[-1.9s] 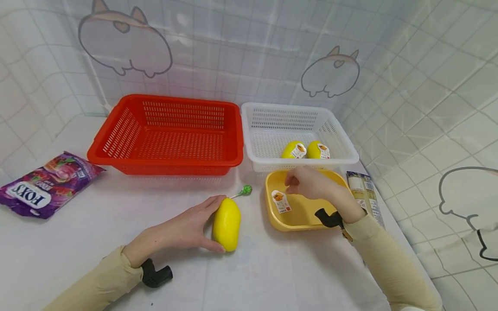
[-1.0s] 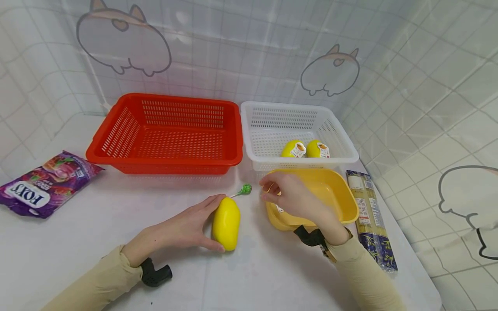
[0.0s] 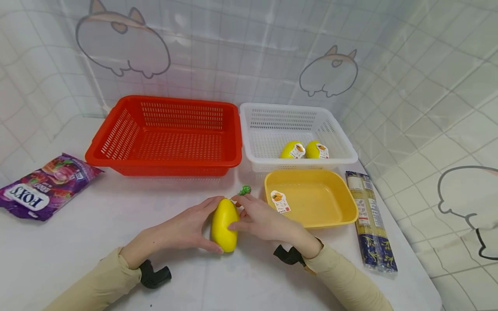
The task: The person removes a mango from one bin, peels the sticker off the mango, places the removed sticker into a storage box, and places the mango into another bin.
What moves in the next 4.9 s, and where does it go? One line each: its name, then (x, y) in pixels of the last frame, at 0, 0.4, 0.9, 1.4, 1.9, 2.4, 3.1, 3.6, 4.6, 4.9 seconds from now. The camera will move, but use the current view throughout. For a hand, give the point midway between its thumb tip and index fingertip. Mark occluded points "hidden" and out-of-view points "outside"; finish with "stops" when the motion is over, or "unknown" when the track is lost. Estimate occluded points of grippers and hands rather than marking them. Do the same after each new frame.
left hand: (218, 226) (217, 225) (211, 222) (192, 194) (159, 162) (106, 138) (92, 144) stops
right hand: (221, 216) (219, 216) (217, 217) (216, 217) (214, 218) (213, 219) (208, 222) stops

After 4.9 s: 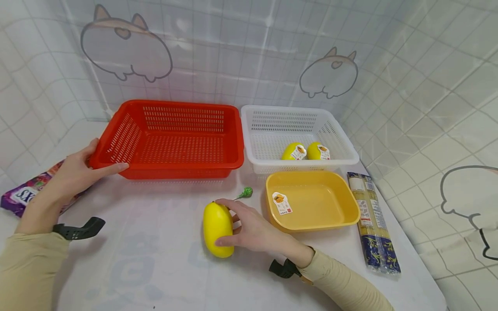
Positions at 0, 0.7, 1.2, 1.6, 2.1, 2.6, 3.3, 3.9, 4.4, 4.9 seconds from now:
plain yellow mango: (218, 230) (216, 227) (213, 221) (209, 217) (201, 210) (194, 202) (182, 185) (177, 173) (172, 157) (168, 140)
right hand: (207, 223) (206, 219) (201, 213) (197, 210) (187, 202) (181, 193) (170, 175) (165, 162) (160, 145) (153, 128)

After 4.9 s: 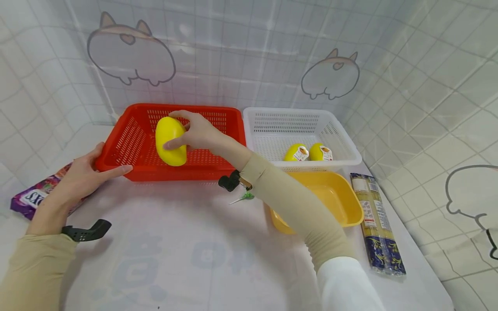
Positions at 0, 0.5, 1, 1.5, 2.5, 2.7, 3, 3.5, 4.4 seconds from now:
plain yellow mango: (171, 142) (170, 131) (172, 129) (176, 128) (185, 147) (182, 149) (180, 150) (176, 150) (175, 150)
right hand: (157, 130) (156, 119) (158, 117) (164, 117) (172, 140) (171, 141) stops

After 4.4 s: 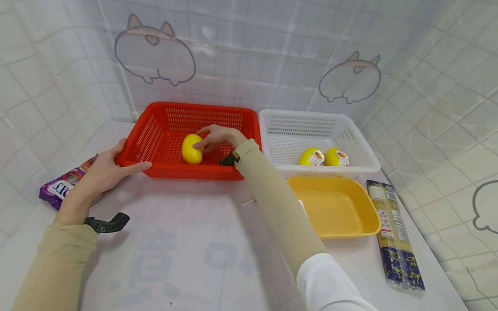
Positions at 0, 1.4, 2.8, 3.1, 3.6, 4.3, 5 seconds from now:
right hand: (186, 141) (192, 140) (206, 126) (210, 126) (219, 130) (238, 131) (264, 133)

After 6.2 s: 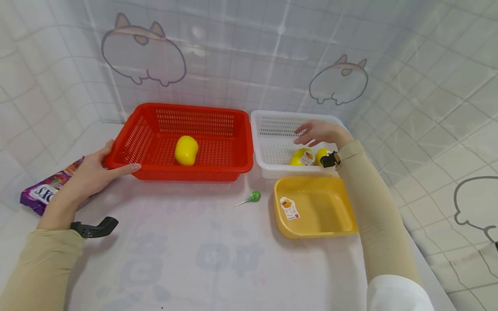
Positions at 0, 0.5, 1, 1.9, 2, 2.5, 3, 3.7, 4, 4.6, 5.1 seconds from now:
yellow mango with sticker: (302, 159) (302, 159) (300, 159) (284, 161) (282, 161) (275, 159) (272, 157) (272, 156) (274, 155) (279, 150) (280, 146)
right hand: (289, 138) (297, 146) (294, 150) (284, 151) (281, 151) (272, 148) (268, 147) (267, 144) (269, 142) (274, 138) (277, 133)

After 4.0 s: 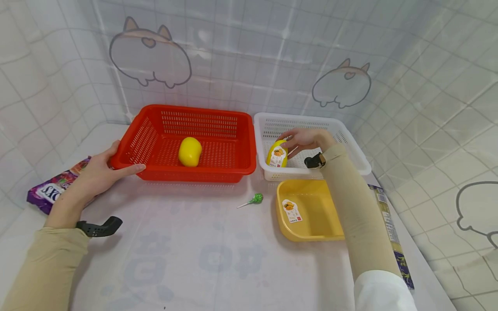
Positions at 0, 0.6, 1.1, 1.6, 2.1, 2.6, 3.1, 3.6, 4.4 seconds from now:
yellow mango with sticker: (277, 155) (282, 152) (284, 149) (284, 148) (286, 146) (290, 146) (290, 152) (282, 161) (252, 187)
right hand: (272, 144) (277, 140) (280, 135) (281, 133) (284, 132) (291, 130) (292, 137) (283, 146) (254, 172)

